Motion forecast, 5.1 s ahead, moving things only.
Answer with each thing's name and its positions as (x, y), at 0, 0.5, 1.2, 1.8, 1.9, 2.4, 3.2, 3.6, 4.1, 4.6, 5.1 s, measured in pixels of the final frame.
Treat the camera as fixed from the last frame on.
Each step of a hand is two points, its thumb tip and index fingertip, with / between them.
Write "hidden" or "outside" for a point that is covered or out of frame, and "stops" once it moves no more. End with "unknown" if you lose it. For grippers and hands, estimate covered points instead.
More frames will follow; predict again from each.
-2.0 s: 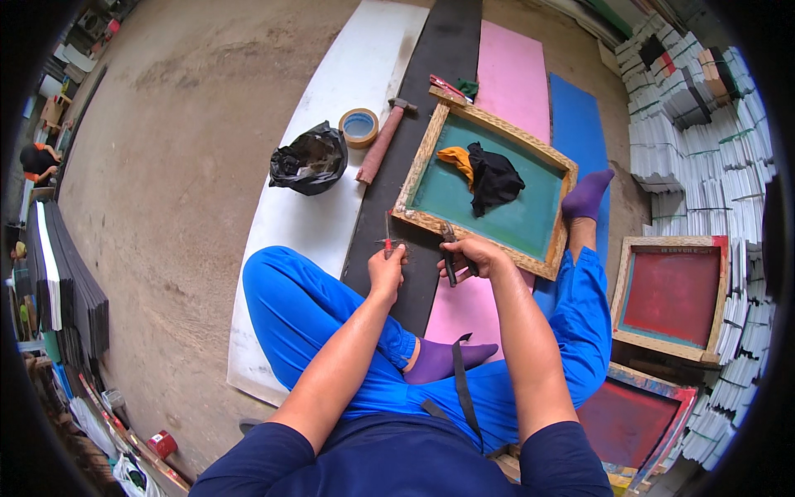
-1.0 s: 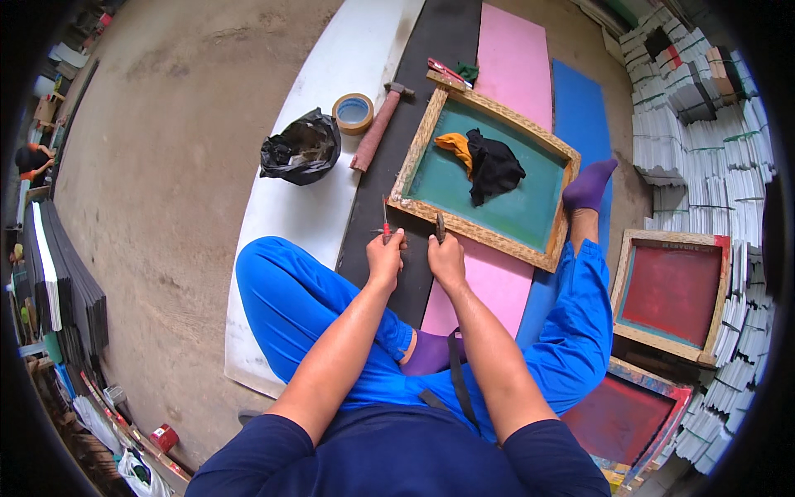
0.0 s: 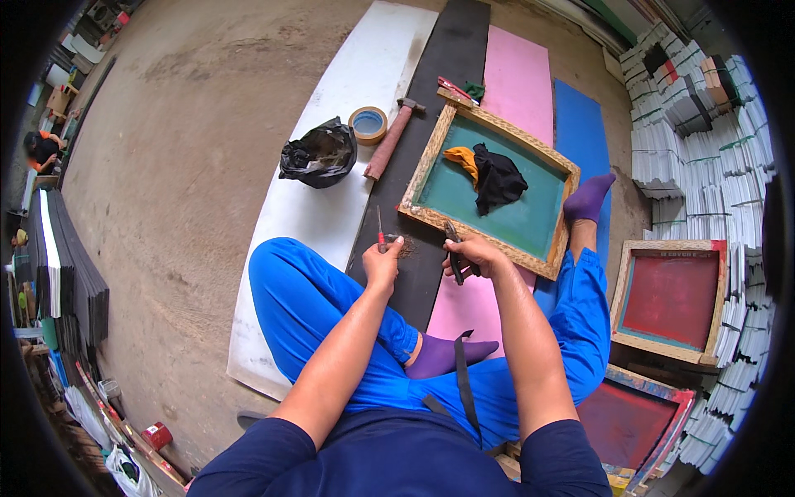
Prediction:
dark metal pliers: (455, 248) (464, 241) (448, 239) (416, 269) (414, 272) (448, 247) (448, 240) (442, 241) (426, 265) (444, 244) (442, 237)
right hand: (447, 243)/(447, 250) (457, 233)/(456, 247) (442, 245)/(444, 257) (408, 280)/(408, 284) (406, 281)/(407, 286) (441, 244)/(443, 250) (440, 244)/(448, 258) (434, 249)/(441, 253) (418, 271)/(421, 276) (434, 244)/(440, 254) (435, 246)/(442, 253)

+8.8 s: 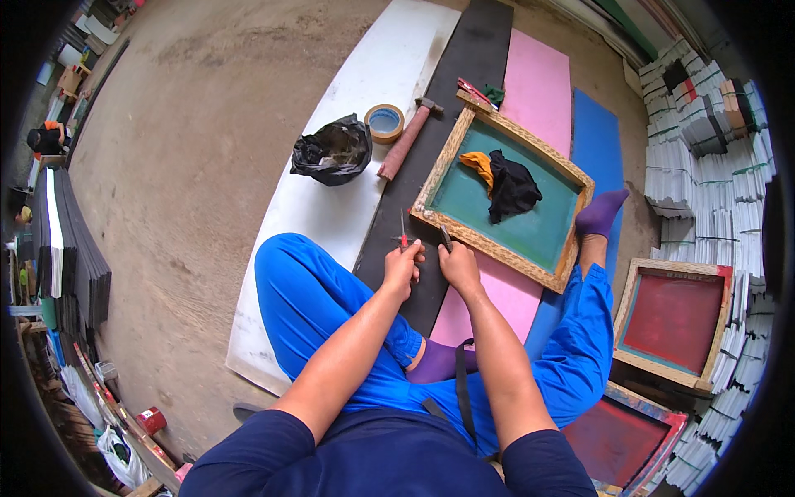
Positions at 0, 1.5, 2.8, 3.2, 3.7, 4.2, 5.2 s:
dark metal pliers: (447, 241) (459, 242) (421, 270) (451, 249) (453, 240) (449, 238) (452, 247)
right hand: (443, 244)/(450, 252) (449, 239)/(455, 256) (416, 281)/(415, 280) (441, 248)/(444, 256) (445, 241)/(449, 250) stops

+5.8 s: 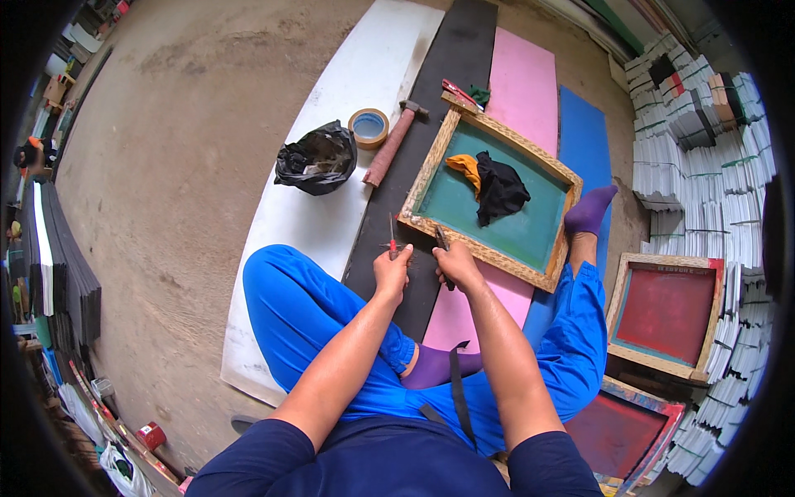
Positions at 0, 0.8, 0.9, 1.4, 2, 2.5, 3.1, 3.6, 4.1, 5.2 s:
dark metal pliers: (443, 247) (438, 240) (434, 247) (443, 254) (448, 246) (443, 243) (424, 251) (415, 273) (439, 250) (437, 242)
right hand: (435, 249)/(439, 260) (432, 247)/(438, 251) (425, 257)/(431, 258) (432, 258)/(434, 257) (439, 249)/(445, 251) (440, 253)/(447, 264) (419, 264)/(425, 264) (409, 284)/(412, 289) (431, 249)/(436, 258) (430, 250)/(439, 255)

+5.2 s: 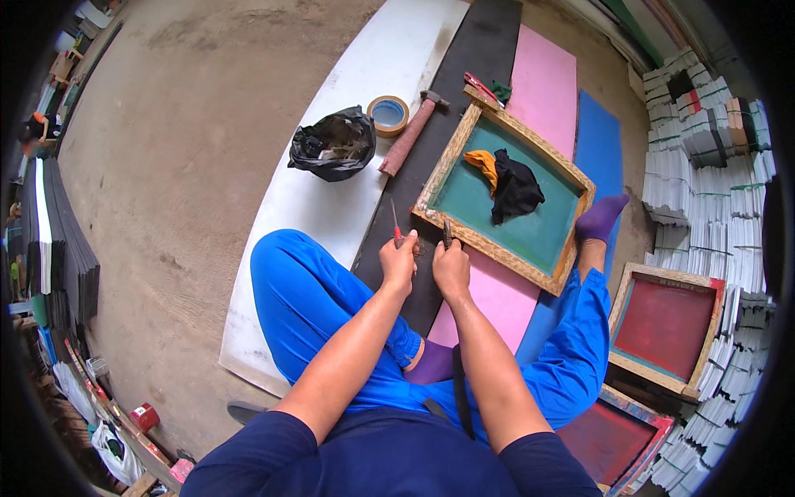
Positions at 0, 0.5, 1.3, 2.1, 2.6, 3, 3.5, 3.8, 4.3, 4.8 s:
dark metal pliers: (447, 236) (423, 264) (446, 243) (439, 235) (444, 236) (444, 236) (443, 243) (418, 263) (450, 248) (440, 245)
left hand: (413, 231)/(414, 242) (412, 240)/(411, 247) (408, 234)/(410, 242) (411, 233)/(413, 241) (409, 232)/(411, 240) (411, 219)/(411, 224) (413, 221)/(413, 229) (412, 235)/(414, 243) (409, 233)/(402, 239) (411, 235)/(407, 242)
right hand: (440, 243)/(448, 249) (415, 276)/(419, 279) (439, 249)/(443, 253) (437, 248)/(447, 253) (444, 251)/(455, 251) (445, 242)/(453, 246) (438, 251)/(446, 254) (413, 272)/(410, 275) (441, 247)/(440, 252) (430, 250)/(437, 257)

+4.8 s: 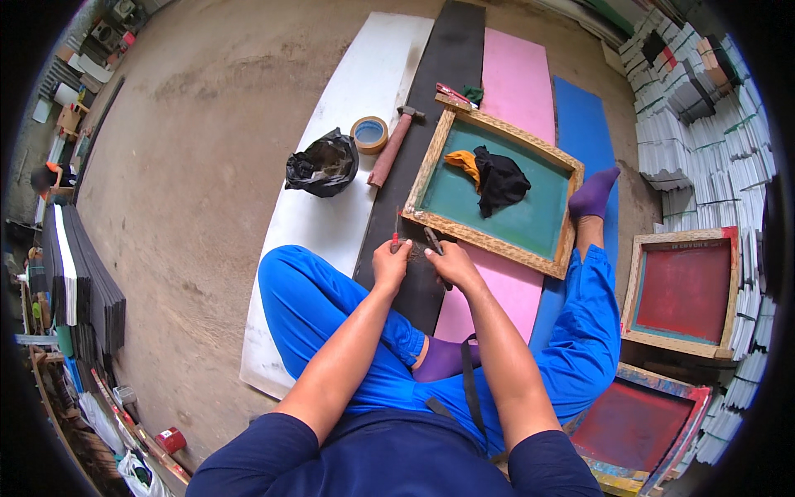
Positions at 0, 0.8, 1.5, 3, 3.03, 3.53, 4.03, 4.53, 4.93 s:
dark metal pliers: (436, 246) (432, 246) (437, 236) (435, 231) (435, 230) (426, 262) (440, 245) (437, 239) (434, 232)
right hand: (427, 251)/(436, 258) (425, 247)/(424, 254) (429, 244)/(436, 251) (432, 242)/(443, 243) (431, 242)/(442, 243) (420, 268)/(425, 273) (428, 250)/(433, 256) (428, 243)/(436, 251) (430, 244)/(440, 249)

